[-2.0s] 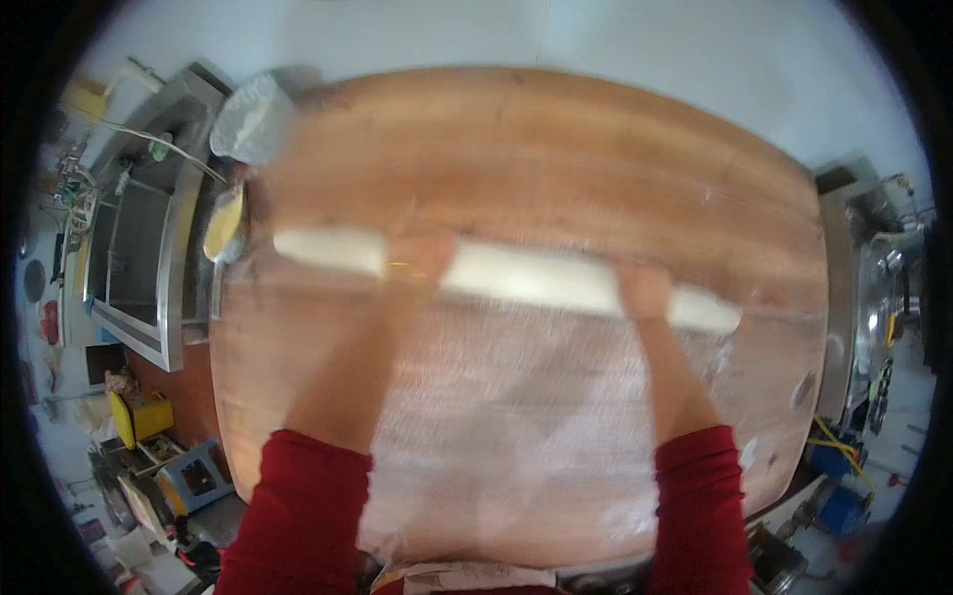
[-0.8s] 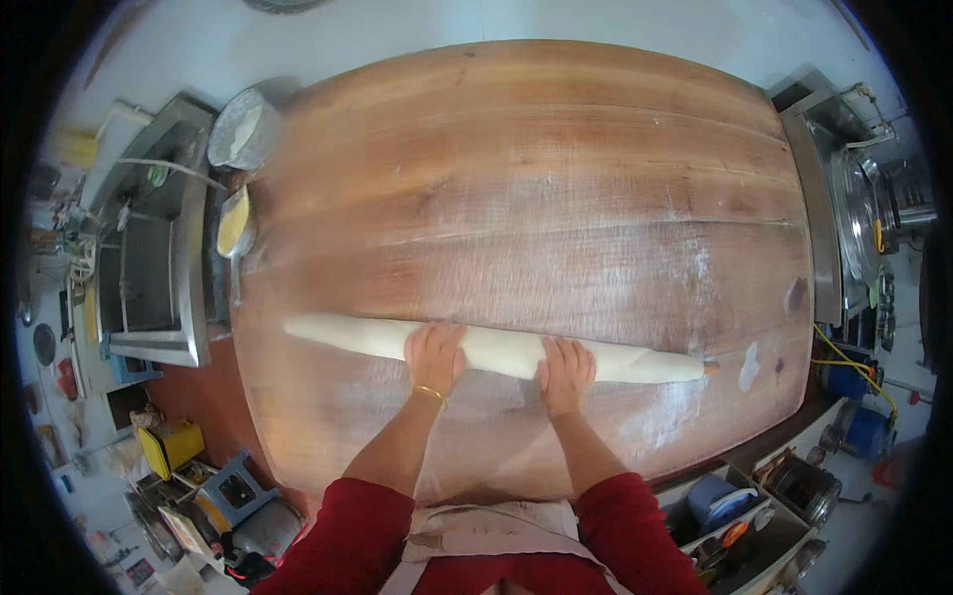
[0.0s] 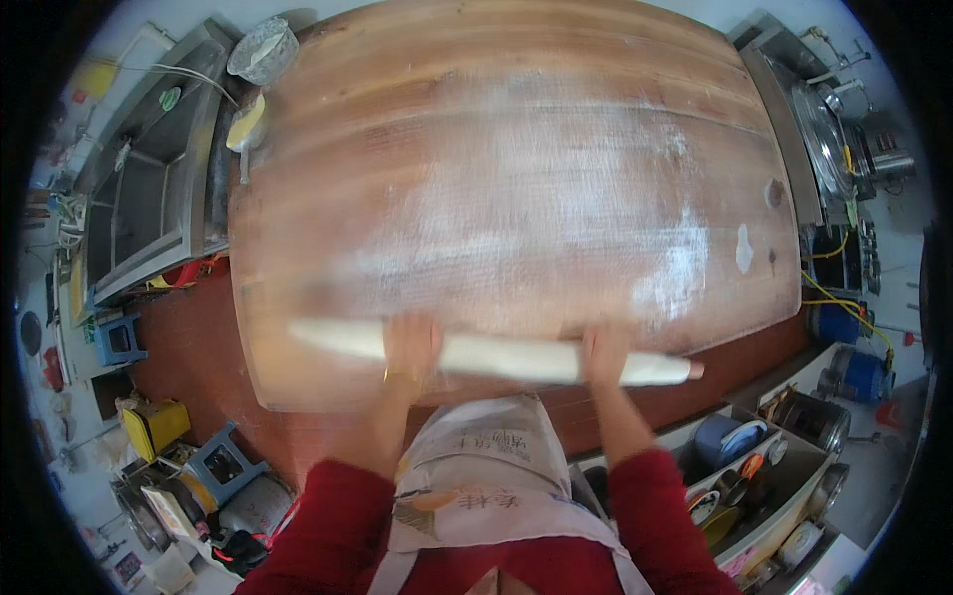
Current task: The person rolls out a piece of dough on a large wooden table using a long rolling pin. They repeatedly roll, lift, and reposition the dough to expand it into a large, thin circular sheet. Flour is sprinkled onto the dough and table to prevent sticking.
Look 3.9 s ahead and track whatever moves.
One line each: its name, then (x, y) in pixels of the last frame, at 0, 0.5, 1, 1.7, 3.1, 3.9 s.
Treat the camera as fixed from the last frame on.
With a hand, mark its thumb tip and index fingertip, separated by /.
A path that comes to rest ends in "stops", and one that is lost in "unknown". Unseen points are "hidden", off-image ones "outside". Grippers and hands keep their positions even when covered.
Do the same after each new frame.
large pale dough sheet: (503, 357) (505, 231) (515, 148) (493, 309) (502, 312) (538, 142)
long wooden rolling pin: (503, 357) (508, 231) (517, 148) (496, 313) (505, 312) (537, 143)
left hand: (430, 311)/(428, 305) (454, 216)/(449, 209) (425, 122)/(420, 126) (435, 291)/(431, 277) (411, 289)/(406, 284) (411, 99)/(405, 104)
right hand: (589, 325)/(593, 326) (573, 234)/(574, 223) (611, 139)/(615, 156) (579, 308)/(584, 301) (610, 327)/(616, 322) (665, 158)/(667, 169)

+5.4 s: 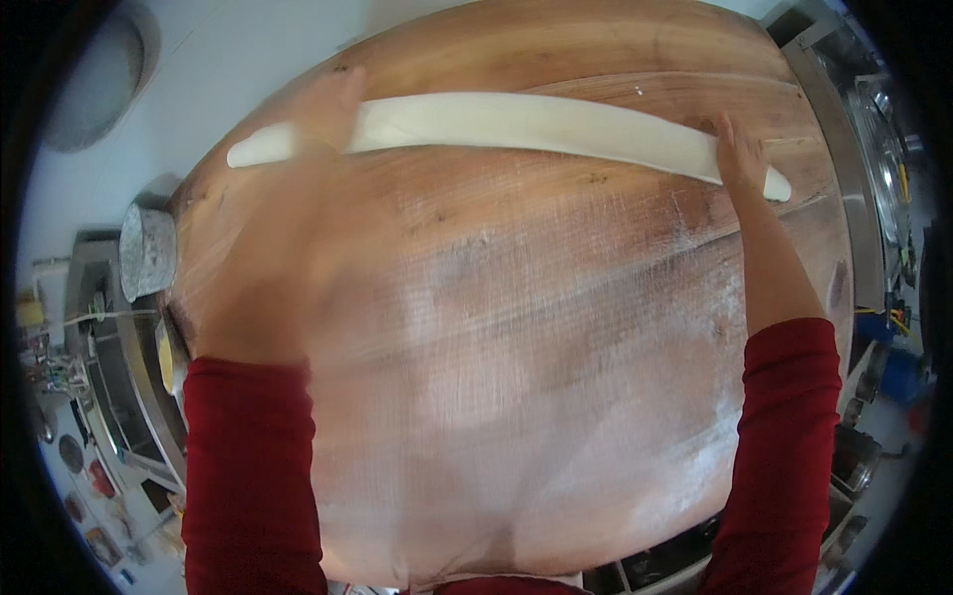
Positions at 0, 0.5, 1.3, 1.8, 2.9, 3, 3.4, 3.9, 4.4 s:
large pale dough sheet: (521, 120) (511, 210) (542, 250) (450, 383) (447, 375) (445, 377) (444, 387) (399, 369) (342, 288)
long wooden rolling pin: hidden hidden (511, 346) (454, 534) (576, 485) (589, 506) (588, 511) (511, 456) (375, 310)
left hand: (339, 81)/(336, 72) (328, 153)/(325, 145) (388, 277)/(390, 265) (353, 515)/(350, 497) (546, 503)/(531, 481) (567, 526)/(553, 506) (571, 522)/(548, 500) (544, 454)/(505, 419) (394, 348)/(349, 319)
right hand: (717, 119)/(722, 102) (698, 206)/(700, 194) (646, 389)/(674, 335) (582, 557)/(593, 544) (562, 502)/(559, 477) (575, 530)/(570, 504) (570, 524)/(555, 496) (550, 424)/(522, 391) (516, 267)/(495, 212)

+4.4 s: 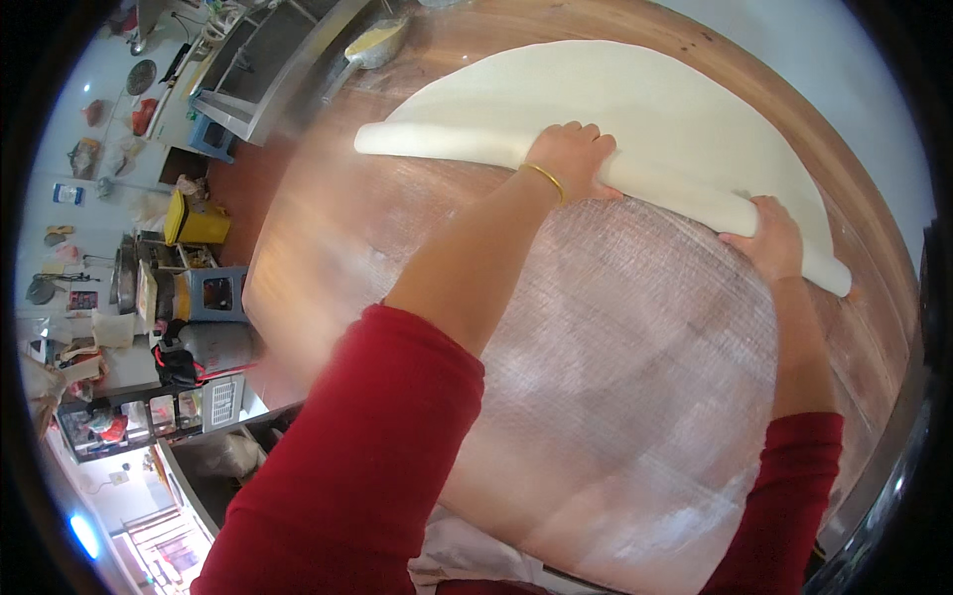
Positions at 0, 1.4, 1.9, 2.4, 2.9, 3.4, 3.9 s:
large pale dough sheet: (625, 137) (719, 238) (480, 458) (645, 345) (796, 222) (817, 206) (727, 246)
long wooden rolling pin: (625, 173) (722, 242) (483, 463) (648, 352) (798, 225) (815, 218) (646, 343)
left hand: (611, 205)/(601, 158) (661, 133)/(652, 135) (443, 357)/(447, 346) (636, 229)/(648, 210) (730, 83)/(729, 75) (752, 87)/(747, 74) (678, 389)/(689, 364)
right hand: (725, 249)/(745, 208) (815, 317)/(809, 322) (589, 540)/(597, 537) (751, 435)/(749, 429) (863, 338)/(861, 342) (871, 306)/(870, 319) (691, 505)/(733, 486)

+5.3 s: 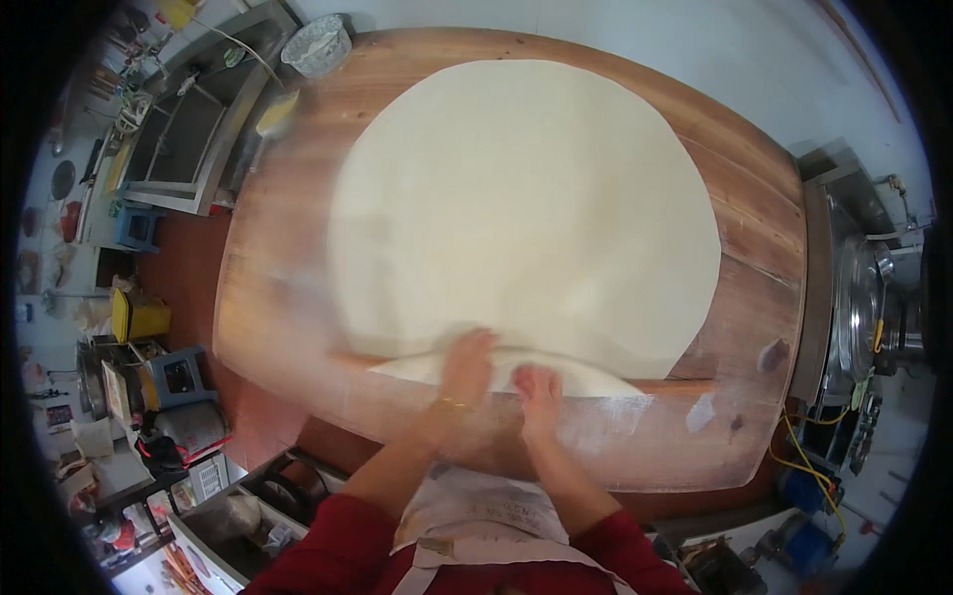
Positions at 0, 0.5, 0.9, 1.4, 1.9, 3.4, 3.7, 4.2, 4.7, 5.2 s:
large pale dough sheet: (521, 223) (513, 229) (510, 233) (528, 205) (537, 142) (546, 196) (507, 299) (473, 390) (529, 270) (486, 357)
long wooden rolling pin: (521, 375) (518, 371) (511, 381) (532, 337) (540, 187) (547, 205) hidden hidden hidden hidden
left hand: (475, 366)/(480, 344) (511, 355)/(503, 324) (505, 350)/(499, 317) (529, 359)/(522, 322) (524, 203)/(517, 164) (467, 152)/(460, 155) (417, 256)/(410, 261) (447, 365)/(443, 360) (493, 209)/(489, 207) (402, 304)/(395, 307)
right hand: (528, 378)/(535, 368) (509, 359)/(519, 330) (510, 352)/(522, 318) (538, 325)/(548, 295) (600, 211)/(608, 179) (638, 219)/(639, 222) (614, 340)/(618, 348) (521, 398)/(528, 390) (592, 251)/(594, 261) (598, 403)/(599, 407)

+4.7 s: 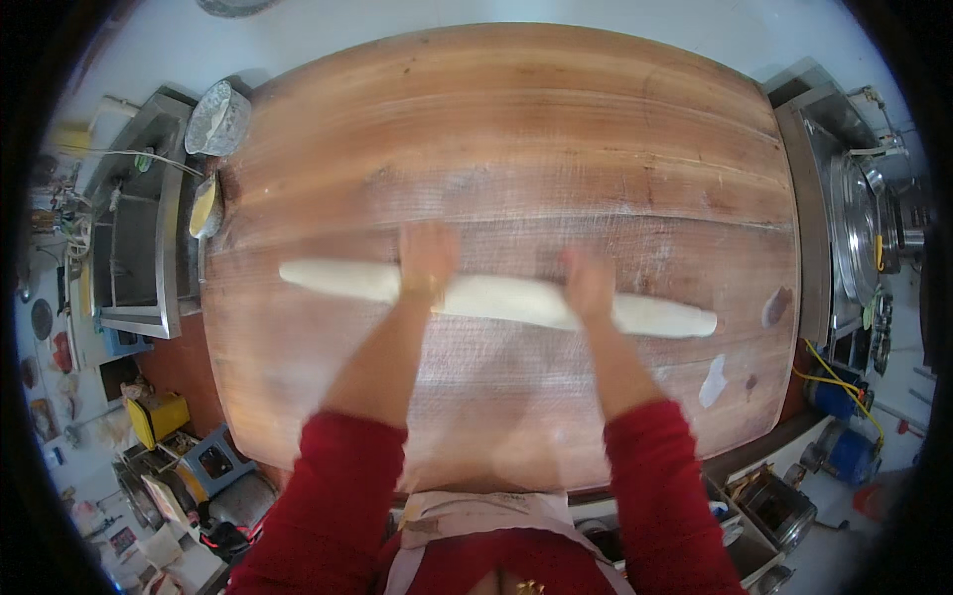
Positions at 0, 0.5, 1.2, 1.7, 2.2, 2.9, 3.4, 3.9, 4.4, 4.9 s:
large pale dough sheet: (503, 297) (486, 389) (495, 360) (519, 248) (478, 444) (501, 320) (478, 415) (482, 387) (526, 170) (544, 66)
long wooden rolling pin: hidden hidden (499, 358) (489, 401) (480, 437) hidden hidden hidden hidden hidden
left hand: (447, 243)/(443, 239) (389, 362)/(384, 365) (438, 326)/(431, 314) (403, 205)/(396, 211) (381, 401)/(377, 391) (387, 251)/(381, 254) (358, 371)/(354, 370) (370, 348)/(369, 334) (377, 95)/(374, 89) (434, 32)/(439, 24)
right hand: (565, 260)/(570, 265) (608, 402)/(611, 403) (573, 350)/(579, 336) (651, 251)/(656, 263) (599, 424)/(596, 436) (639, 291)/(634, 294) (604, 423)/(607, 417) (605, 397)/(615, 386) (724, 152)/(716, 153) (689, 86)/(698, 97)

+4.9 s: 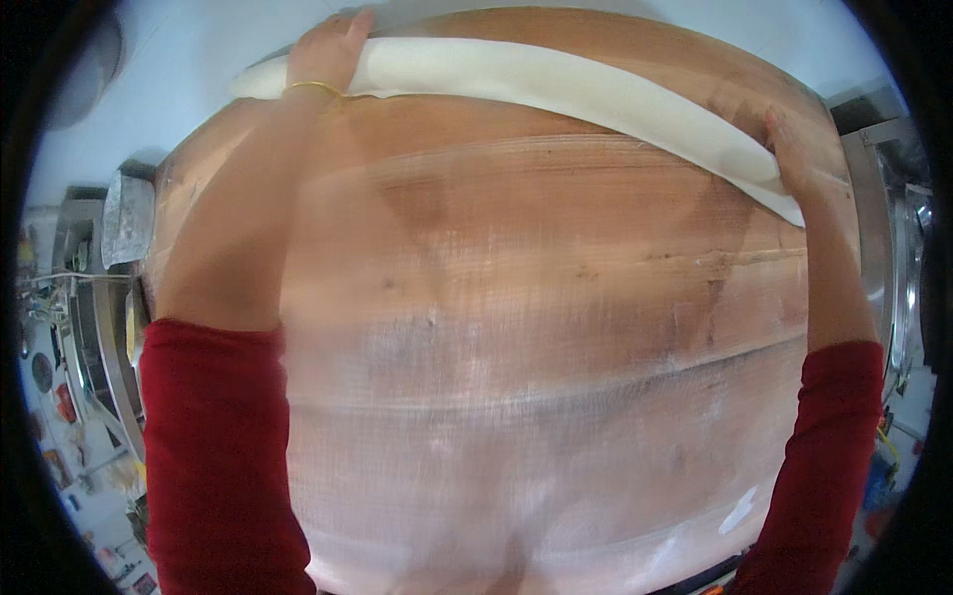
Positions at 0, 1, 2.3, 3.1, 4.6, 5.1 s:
large pale dough sheet: (543, 79) (424, 439) (428, 440) (399, 463) (355, 314) (401, 462)
long wooden rolling pin: hidden (397, 529) (506, 526) (500, 534) (410, 357) (448, 487)
left hand: (360, 41)/(368, 26) (400, 559)/(398, 541) (482, 582)/(494, 582) (493, 555)/(478, 527) (388, 364)/(354, 316) (407, 519)/(401, 499)
right hand: (770, 116)/(773, 128) outside/(553, 584) (558, 555)/(551, 551) (497, 569)/(491, 547) (517, 381)/(503, 330) (524, 526)/(533, 492)

